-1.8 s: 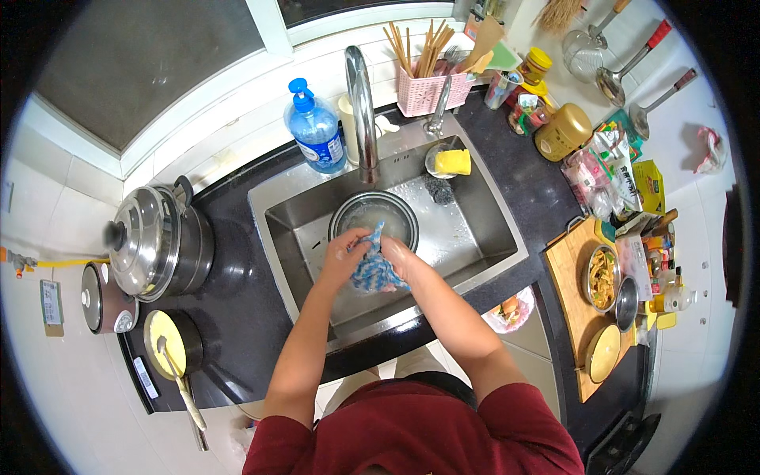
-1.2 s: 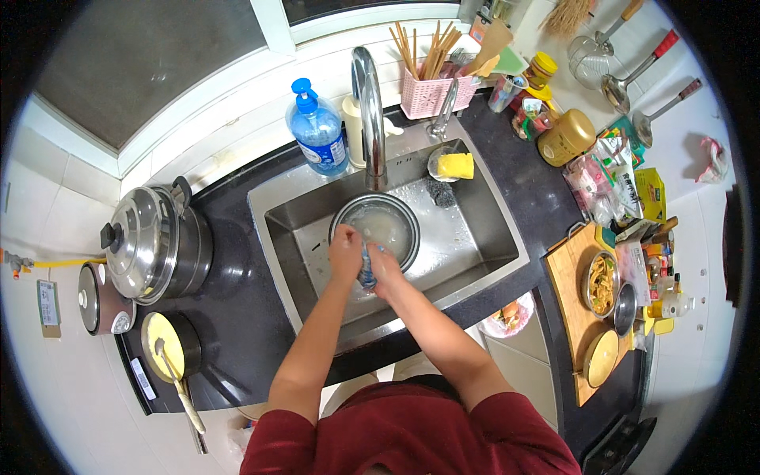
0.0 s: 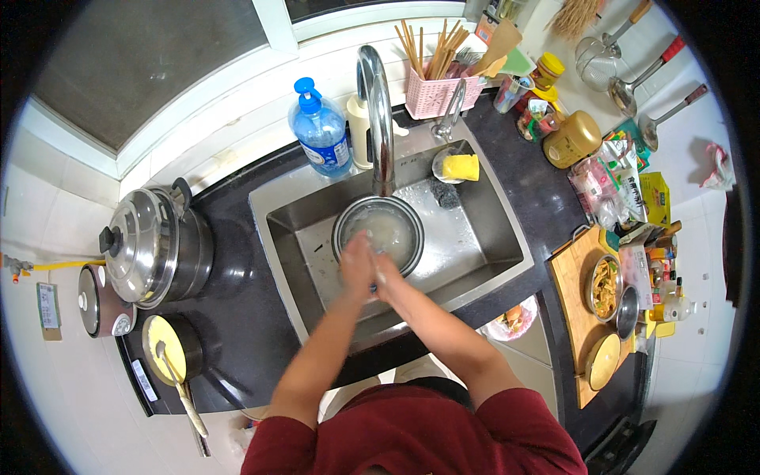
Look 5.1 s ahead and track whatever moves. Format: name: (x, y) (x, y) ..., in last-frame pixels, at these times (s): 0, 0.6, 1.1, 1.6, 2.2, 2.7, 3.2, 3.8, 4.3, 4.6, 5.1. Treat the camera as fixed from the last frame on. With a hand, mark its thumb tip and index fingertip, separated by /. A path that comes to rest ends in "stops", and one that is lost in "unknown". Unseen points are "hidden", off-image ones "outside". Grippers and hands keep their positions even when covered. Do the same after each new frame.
blue and pink patterned dishcloth: (373, 271) (375, 262) (366, 266) (384, 249) (386, 251) (379, 240) (376, 259) (367, 238) (372, 249) (373, 251) (384, 247)
left hand: (365, 239)/(367, 230) (382, 251)/(384, 248) (347, 234)/(350, 239) (392, 250)/(380, 242) (384, 248)/(375, 248) (385, 249)/(375, 243) (389, 235)/(382, 236) (354, 215)/(359, 217) (357, 225)/(357, 227) (362, 234)/(358, 235) (383, 246)/(379, 236)
right hand: (368, 245)/(362, 254) (385, 244)/(370, 245) (377, 259)/(374, 255) (390, 234)/(382, 239) (380, 233)/(371, 237) (391, 220)/(376, 231) (380, 235)/(370, 241) (409, 129)/(401, 146) (404, 141)/(403, 155) (385, 209)/(375, 222) (378, 232)/(368, 236)

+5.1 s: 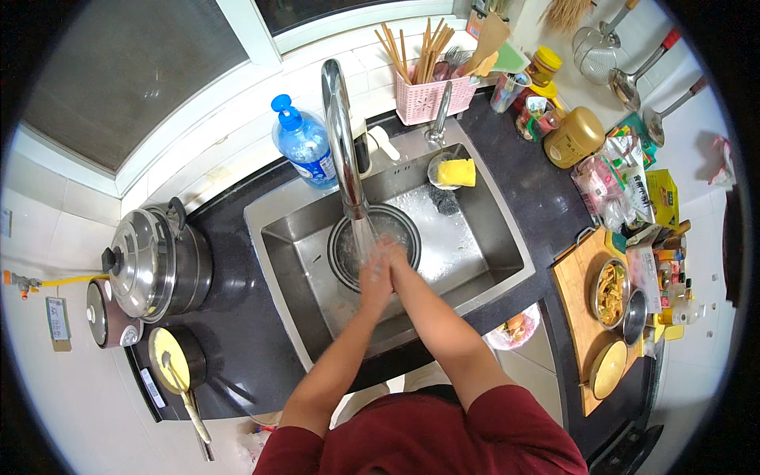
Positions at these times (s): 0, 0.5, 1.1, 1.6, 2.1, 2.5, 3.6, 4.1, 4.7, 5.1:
blue and pink patterned dishcloth: (379, 258) (368, 280) (378, 272) (377, 264) (374, 272) (377, 257) (370, 270) (374, 258) (368, 253) (373, 262)
left hand: (377, 257)/(373, 247) (368, 247)/(377, 245) (369, 245)/(373, 243) (378, 253)/(367, 245) (373, 248)/(375, 244) (359, 251)/(362, 243) (352, 246)/(357, 252) (373, 257)/(366, 254) (368, 248)/(365, 246) (384, 273)/(381, 263)
right hand: (372, 242)/(363, 246) (368, 252)/(360, 254) (379, 239)/(370, 249) (382, 246)/(371, 252) (368, 255)/(365, 254) (386, 239)/(376, 243) (378, 246)/(367, 255) (377, 244)/(366, 248) (373, 235)/(368, 234) (369, 230)/(362, 230)

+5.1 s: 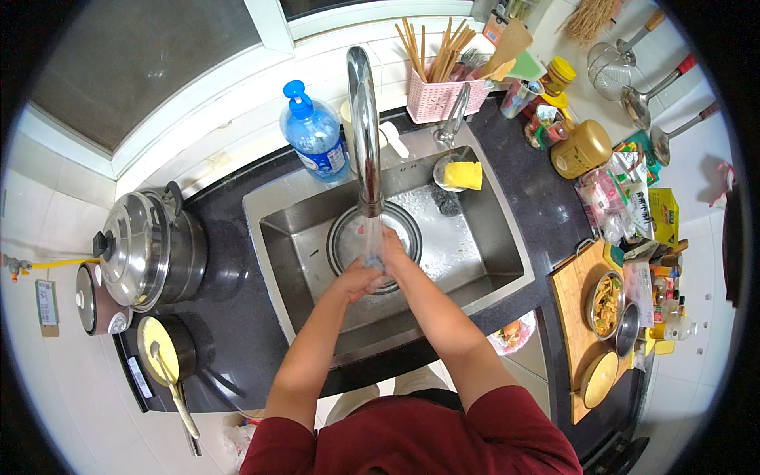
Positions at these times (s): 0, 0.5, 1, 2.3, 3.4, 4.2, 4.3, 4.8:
left hand: (384, 272)/(381, 262) (378, 267)/(366, 252) (367, 264)/(362, 253) (355, 253)/(349, 250) (387, 264)/(373, 254) (391, 257)/(385, 258) (388, 256)/(377, 250) (366, 239)/(374, 239)
right hand: (370, 228)/(363, 227) (371, 232)/(371, 231) (394, 243)/(392, 238) (378, 244)/(372, 245) (384, 237)/(377, 239) (387, 234)/(369, 242) (384, 236)/(368, 239) (371, 244)/(361, 247)

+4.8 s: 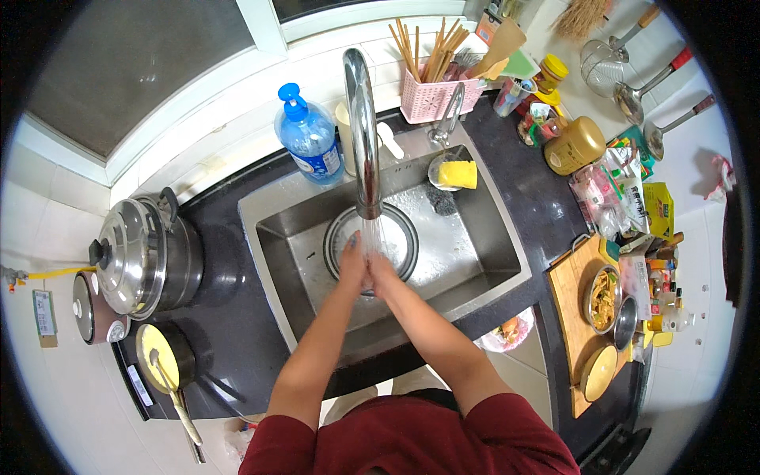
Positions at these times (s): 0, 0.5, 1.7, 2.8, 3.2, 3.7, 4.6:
blue and pink patterned dishcloth: (366, 264) (375, 250) (371, 258) (356, 256) (366, 263) (370, 261) (364, 279)
left hand: (365, 240)/(372, 239) (356, 252)/(364, 253) (391, 276)/(385, 263) (350, 248)/(343, 244) (355, 250)/(351, 245) (387, 270)/(380, 242) (363, 245)/(358, 247)
right hand: (369, 245)/(359, 248) (380, 230)/(375, 239) (365, 238)/(360, 239) (381, 251)/(379, 248) (387, 249)/(383, 242) (385, 242)/(369, 247) (372, 246)/(364, 248)

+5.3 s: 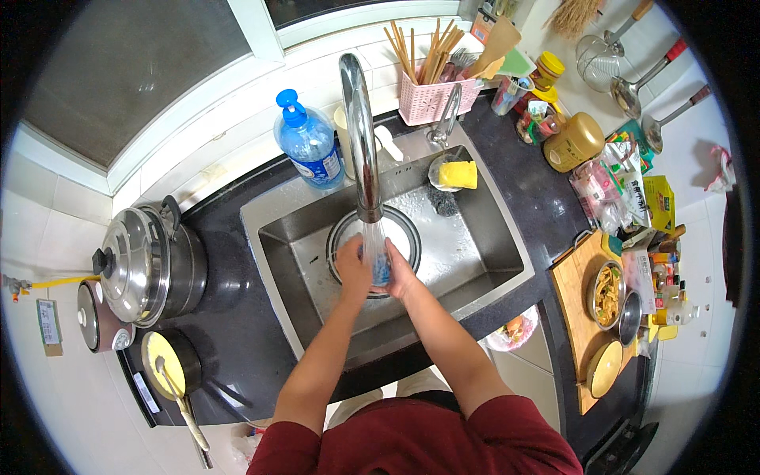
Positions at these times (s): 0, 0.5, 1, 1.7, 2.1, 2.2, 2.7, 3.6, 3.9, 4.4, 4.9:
blue and pink patterned dishcloth: (378, 270) (391, 252) (381, 258) (371, 259) (372, 262) (373, 269) (365, 291) (372, 288) (410, 275) (532, 275) (388, 346)
left hand: (371, 250)/(366, 246) (386, 257)/(380, 248) (373, 255)/(376, 247) (358, 247)/(365, 244) (372, 257)/(375, 247) (380, 274)/(383, 260) (385, 300)/(379, 282) (382, 304)/(365, 290) (414, 297)/(405, 275) (452, 275)/(444, 269) (381, 295)/(376, 291)
right hand: (384, 242)/(371, 249) (380, 240)/(371, 240) (390, 210)/(394, 204) (389, 195)/(387, 183) (365, 243)/(359, 234) (363, 250)/(356, 242) (356, 249)/(357, 266) (375, 260)/(368, 269) (418, 280)/(415, 264) (514, 294)/(519, 277) (391, 375)/(381, 367)

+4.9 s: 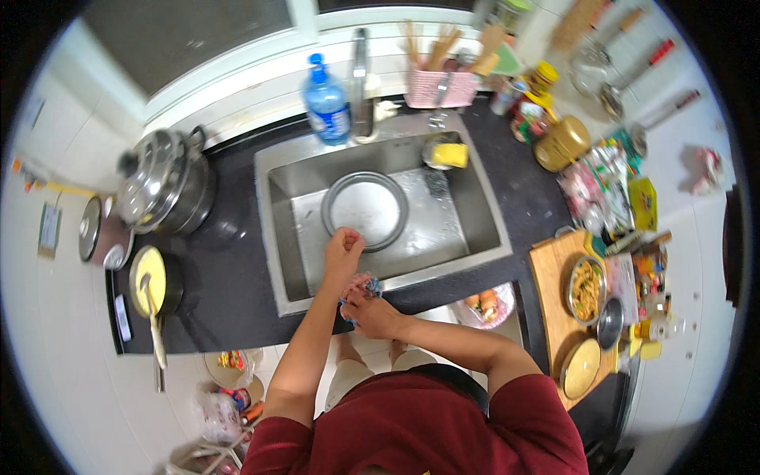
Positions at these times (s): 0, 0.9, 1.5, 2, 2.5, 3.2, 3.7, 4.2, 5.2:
blue and pink patterned dishcloth: (360, 294) (234, 257) (197, 271) (214, 328) (259, 227) (254, 210) stops
round gray metal pot: (365, 211) (365, 211) (365, 211) (365, 211) (365, 211) (364, 220) (356, 238) (333, 249) (333, 243)
left hand: (361, 241)/(356, 237) (253, 259)/(240, 244) (211, 274)/(205, 264) (231, 336)/(221, 327) (274, 239)/(270, 227) (266, 219)/(264, 208) stops
right hand: (359, 326)/(350, 315) (262, 257)/(251, 247) (272, 261)/(263, 256) (274, 276)/(268, 272) (354, 243)/(351, 236) (395, 222)/(402, 218) (389, 241)/(391, 236) (366, 253)/(370, 252) (405, 221)/(402, 214)

